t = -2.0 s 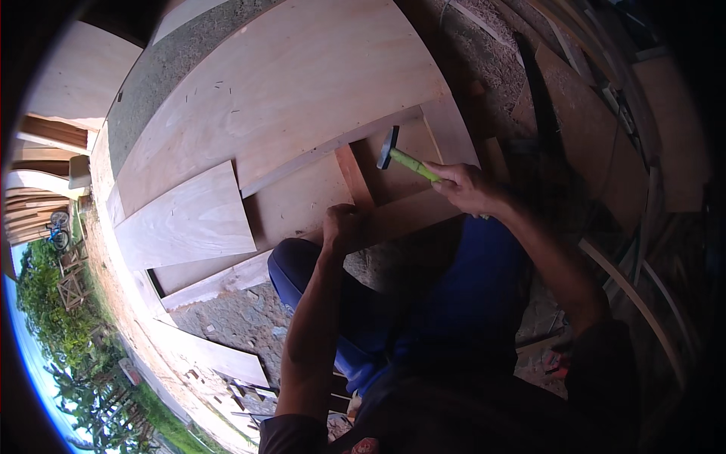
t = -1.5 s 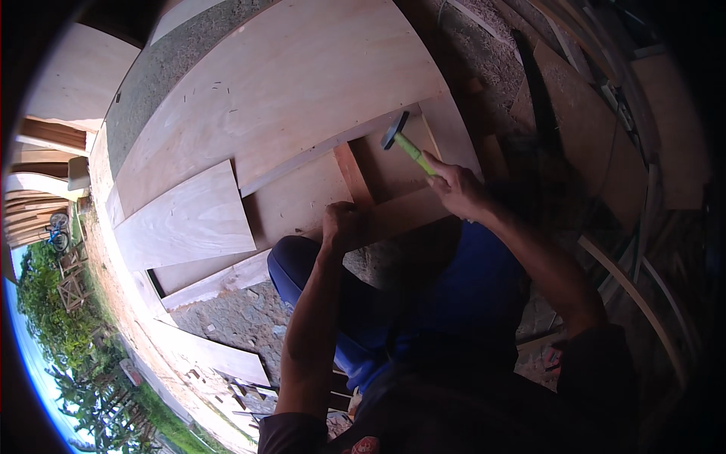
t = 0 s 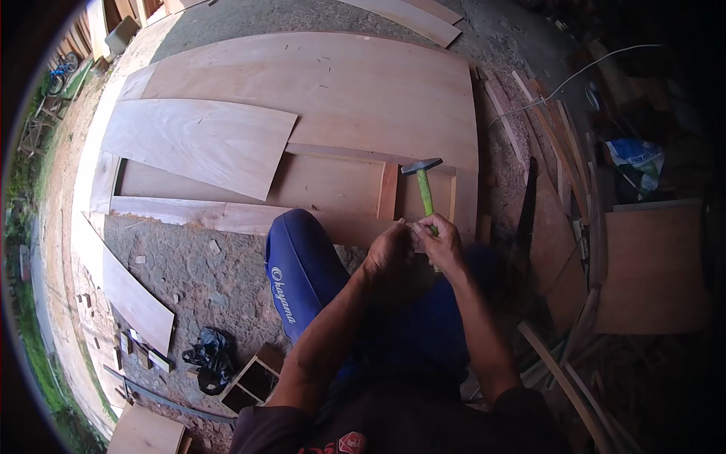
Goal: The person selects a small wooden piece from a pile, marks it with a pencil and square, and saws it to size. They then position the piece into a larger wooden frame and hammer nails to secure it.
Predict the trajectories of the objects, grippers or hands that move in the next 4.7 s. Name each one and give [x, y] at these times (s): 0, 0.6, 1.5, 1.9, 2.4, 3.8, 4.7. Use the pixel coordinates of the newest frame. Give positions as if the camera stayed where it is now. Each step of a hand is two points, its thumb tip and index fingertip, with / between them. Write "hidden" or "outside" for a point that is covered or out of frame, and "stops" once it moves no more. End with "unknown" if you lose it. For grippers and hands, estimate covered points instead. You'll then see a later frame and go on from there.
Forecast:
hammer with green handle: [424, 185] [390, 174] [372, 186] [370, 192] [371, 191] [369, 128] [359, 149]
small metal nail: [405, 224] [367, 214] [374, 218] [376, 218] [378, 219] hidden hidden
left hand: [412, 226]/[414, 236] [366, 211]/[370, 210] [378, 214]/[379, 217] [380, 214]/[380, 216] [382, 216]/[382, 216] [343, 193]/[342, 191] [341, 195]/[340, 189]
right hand: [415, 226]/[418, 229] [394, 210]/[391, 199] [410, 201]/[390, 184] [404, 193]/[385, 187] [400, 188]/[383, 180] [401, 167]/[385, 148] [398, 171]/[383, 150]

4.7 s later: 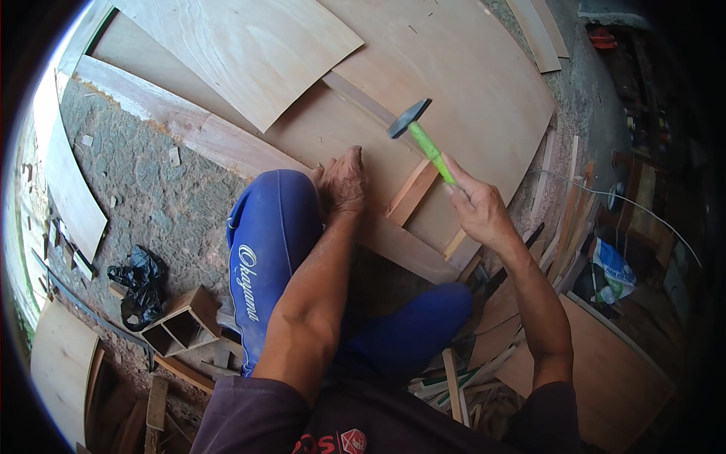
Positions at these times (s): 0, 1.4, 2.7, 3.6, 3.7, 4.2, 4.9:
hammer with green handle: [421, 137] [416, 190] [404, 211] [425, 204] [427, 203] [460, 203] [448, 208]
left hand: [358, 160]/[360, 153] [356, 157]/[358, 154] [356, 159]/[355, 155] [400, 209]/[396, 231] [396, 206]/[395, 232] [418, 251]/[414, 251] [456, 143]/[452, 146]
right hand: [449, 195]/[447, 159] [451, 217]/[446, 184] [432, 242]/[425, 210] [392, 233]/[408, 226] [393, 232]/[409, 225] [429, 231]/[436, 223] [418, 215]/[422, 222]

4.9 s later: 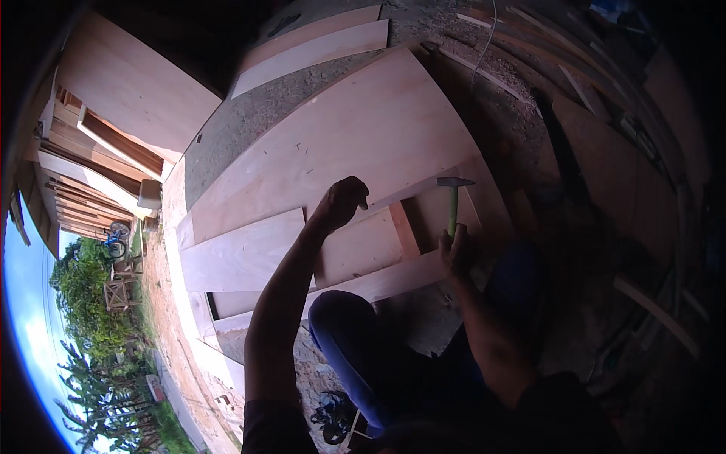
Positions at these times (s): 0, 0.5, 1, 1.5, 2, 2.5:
hammer with green handle: [454, 201] [464, 205] [468, 199] [432, 221] [434, 216] [425, 218]
left hand: [360, 195]/[363, 198] [411, 207]/[412, 209] [408, 200]/[404, 201] stops
right hand: [442, 232]/[453, 230] [449, 234]/[458, 233] [452, 227]/[459, 229] [410, 247]/[427, 237] [409, 242]/[434, 229] [410, 243]/[429, 228]

